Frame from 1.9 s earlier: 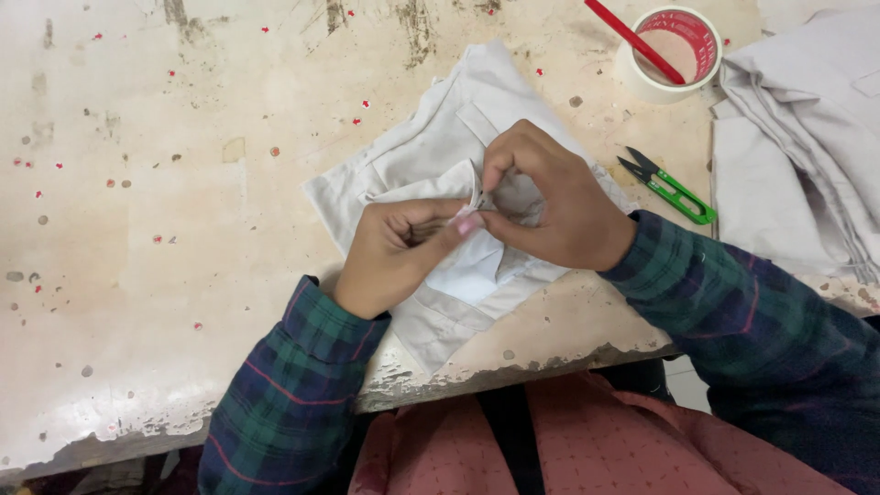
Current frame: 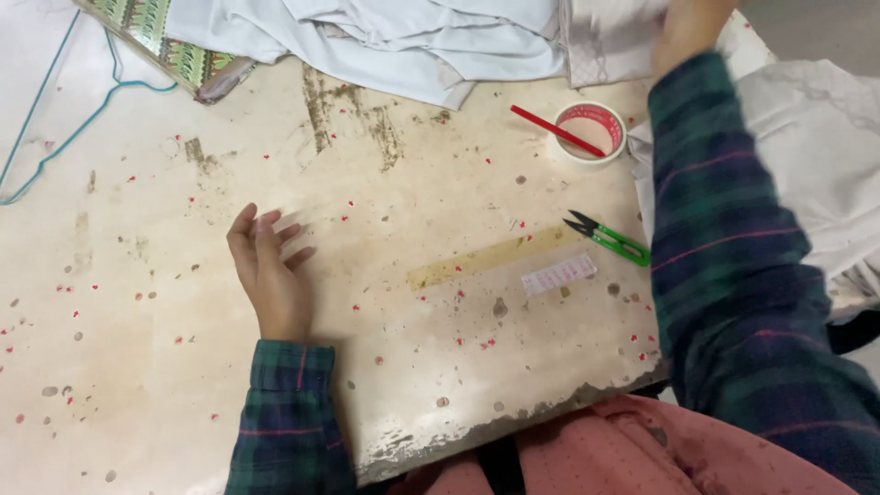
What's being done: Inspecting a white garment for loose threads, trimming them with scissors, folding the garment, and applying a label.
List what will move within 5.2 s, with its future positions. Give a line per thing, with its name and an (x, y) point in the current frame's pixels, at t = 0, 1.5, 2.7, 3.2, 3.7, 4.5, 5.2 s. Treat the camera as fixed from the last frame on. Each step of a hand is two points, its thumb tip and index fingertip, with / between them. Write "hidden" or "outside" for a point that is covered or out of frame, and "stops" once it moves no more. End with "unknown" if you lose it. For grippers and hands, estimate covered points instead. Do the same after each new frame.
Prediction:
folded off-white garment: (612, 39) (660, 27) (660, 27) (660, 27) (660, 27) hidden hidden
white garment with beige waistband: (426, 34) (426, 34) (426, 34) (299, 309) (418, 255) (483, 277) (587, 492)
masking tape roll with red core: (590, 132) (600, 92) (619, 110) stops
red pen: (557, 131) (584, 109) (599, 89) stops
left hand: (258, 225)/(255, 209) (284, 231)/(265, 212) (284, 231)/(266, 213) (193, 221)/(229, 198) outside/(436, 450) (356, 358)/(355, 350) outside
right hand: outside (584, 118)/(590, 105) (477, 44)/(496, 22) (421, 404)/(392, 369) (499, 181)/(494, 163) (609, 265)/(602, 241) (645, 281)/(626, 292)

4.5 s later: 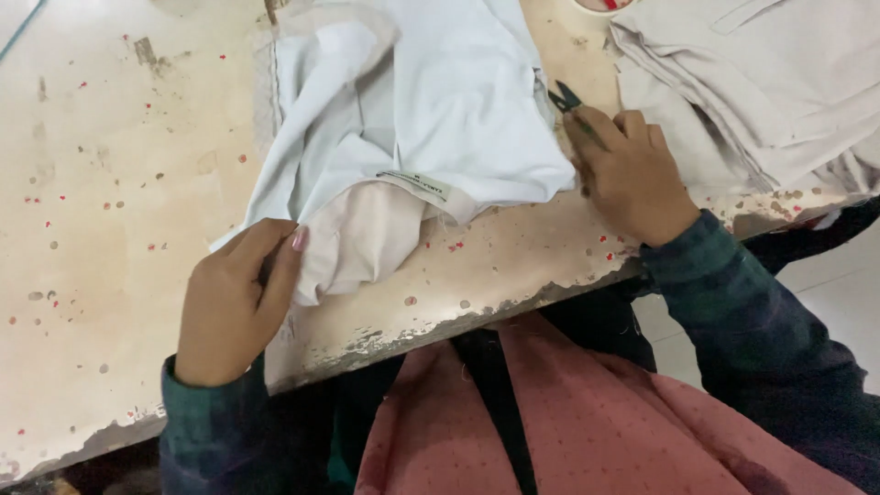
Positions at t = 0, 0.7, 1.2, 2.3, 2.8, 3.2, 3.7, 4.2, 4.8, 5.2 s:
white garment with beige waistband: (406, 138) (394, 236) (285, 96) (368, 197) (368, 196) (345, 181) (353, 171) (372, 154) (369, 157) (358, 160)
green thread snips: (575, 113) (575, 113) (575, 113) (575, 113) (575, 113) (575, 113) (575, 113) (602, 79) (597, 89) (658, 71)
left hand: (301, 242)/(303, 238) (141, 478)/(139, 435) (105, 344)/(108, 314) (260, 297)/(231, 285) (251, 348)/(217, 326) (287, 347)/(266, 323) (451, 241)/(438, 210) (477, 180)/(491, 168) (471, 179)/(487, 168) (467, 172)/(482, 158)
right hand: (574, 162)/(569, 138) (570, 134)/(543, 139) (672, 21)/outside (623, 158)/(622, 181) (617, 158)/(607, 183) unknown

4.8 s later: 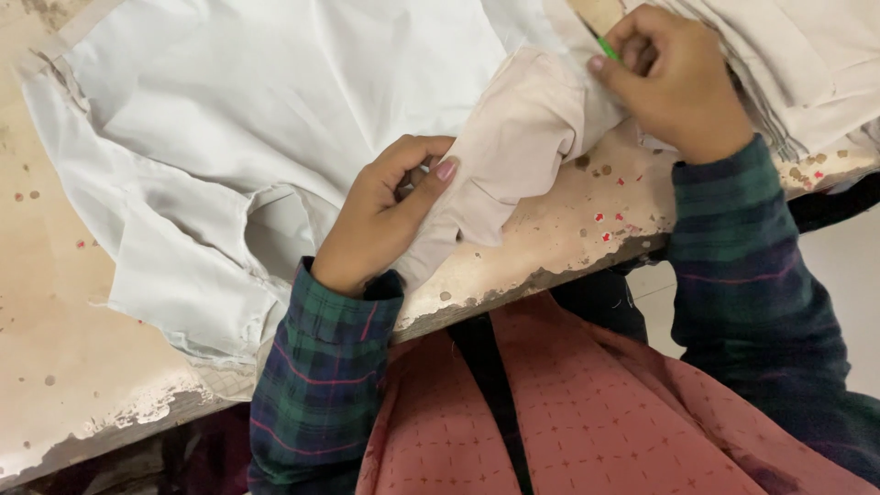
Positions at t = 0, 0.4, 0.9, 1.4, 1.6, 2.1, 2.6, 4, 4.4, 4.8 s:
white garment with beige waistband: (316, 151) (304, 155) (309, 148) (302, 147) (300, 145) (266, 135) (271, 105) stops
green thread snips: (602, 44) (687, 24) outside outside outside outside (458, 133) (437, 139) stops
left hand: (449, 167)/(468, 151) (444, 160)/(461, 140) (447, 170)/(459, 171) (449, 178)/(462, 172) (448, 181)/(455, 185) (393, 115)/(388, 177) (387, 140)/(416, 152) (386, 142)/(404, 163) stops
right hand: (594, 63)/(610, 58) (661, 25)/outside (556, 15)/(594, 60) (558, 3)/(564, 42) (554, 4)/(558, 47) outside (485, 159)/(469, 133) (473, 163)/(456, 143) (473, 164)/(453, 143) (471, 164)/(456, 151)

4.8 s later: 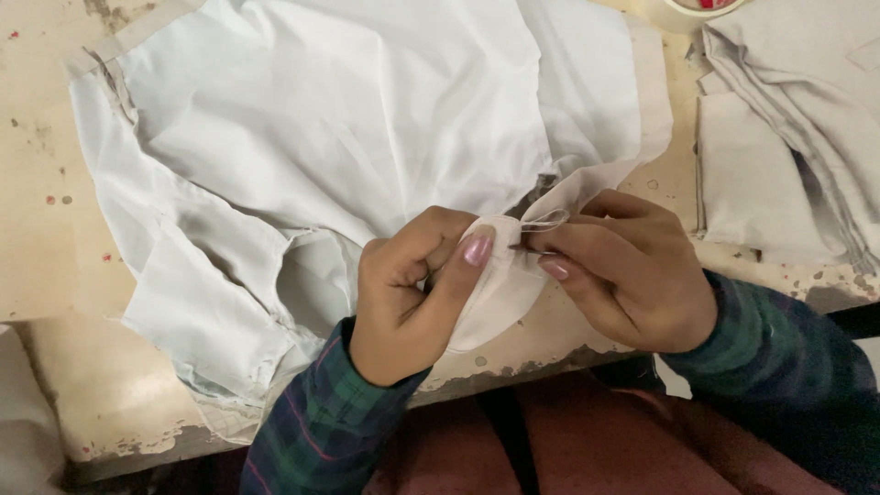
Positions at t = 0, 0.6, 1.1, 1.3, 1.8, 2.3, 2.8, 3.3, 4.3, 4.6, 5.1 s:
green thread snips: (536, 249) (542, 240) (539, 240) (538, 241) (540, 242) (522, 323) (577, 270) (598, 219) (538, 255) stops
left hand: (481, 239)/(488, 260) (483, 237)/(498, 244) (484, 237)/(499, 244) (484, 239)/(502, 242) (486, 237)/(501, 247) (498, 223)/(513, 240) (512, 242)/(529, 251) (507, 239)/(527, 251) (492, 242)/(504, 248) stops
right hand: (553, 258)/(535, 239) (565, 248)/(547, 228) (554, 244)/(549, 223) (556, 247)/(547, 230) (556, 246)/(547, 228) (526, 287)/(518, 294) (565, 231)/(543, 251) (543, 247)/(554, 222) (558, 267)/(533, 242) stops

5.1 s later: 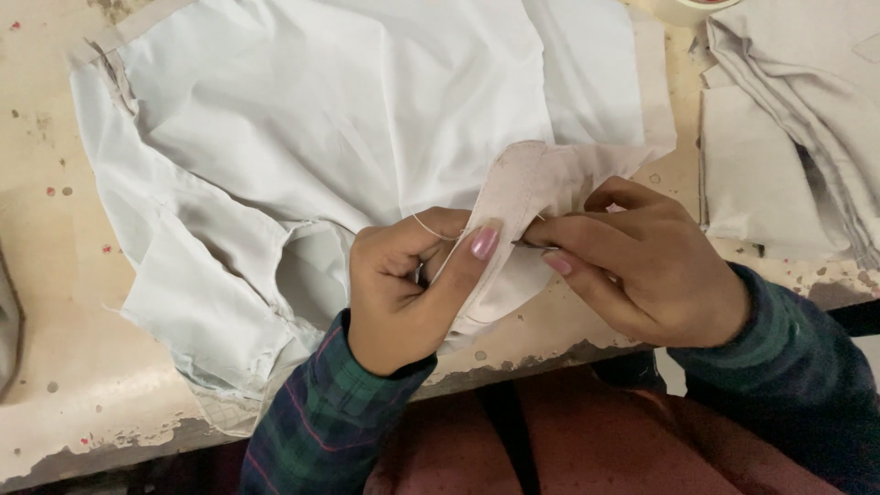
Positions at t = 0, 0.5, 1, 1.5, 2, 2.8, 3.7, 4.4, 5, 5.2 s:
green thread snips: (538, 246) (541, 248) (533, 275) (531, 262) (525, 276) (517, 274) (517, 277) (533, 258) stops
right hand: (553, 256)/(530, 234) (556, 256)/(528, 240) (553, 284)/(512, 268) (546, 273)/(519, 249) (543, 282)/(514, 265) (533, 279)/(511, 262) (531, 282)/(506, 268) (547, 264)/(529, 250) (547, 259)/(532, 245) (547, 266)/(532, 254)

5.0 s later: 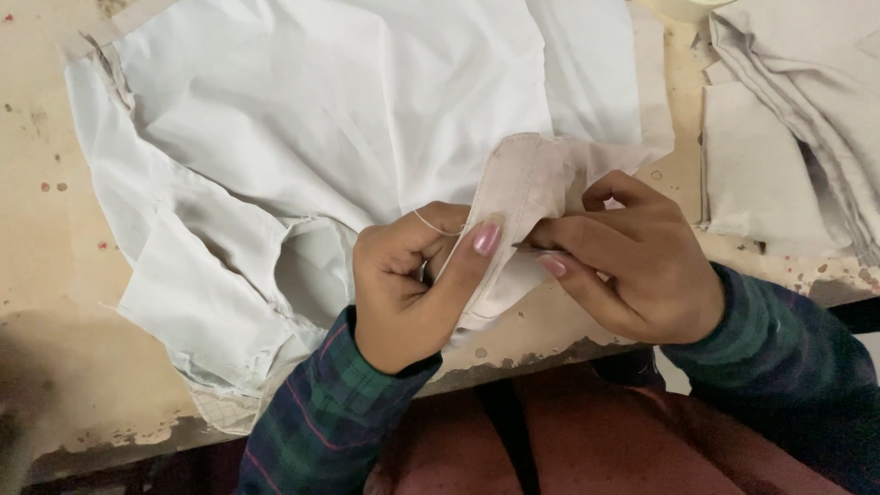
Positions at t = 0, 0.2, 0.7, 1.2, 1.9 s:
white garment with beige waistband: (357, 172) (357, 172) (360, 171) (360, 173) (353, 195)
green thread snips: (539, 250) (536, 256) (599, 254) (563, 270) (645, 152)
left hand: (491, 229)/(493, 251) (493, 229)/(501, 244) (502, 231)/(514, 238) (515, 237)/(525, 240) (511, 232)/(530, 242)
right hand: (551, 254)/(535, 240) (551, 261)/(535, 249) (538, 251)/(557, 230) (553, 234)/(545, 247) (615, 174)/(599, 120)

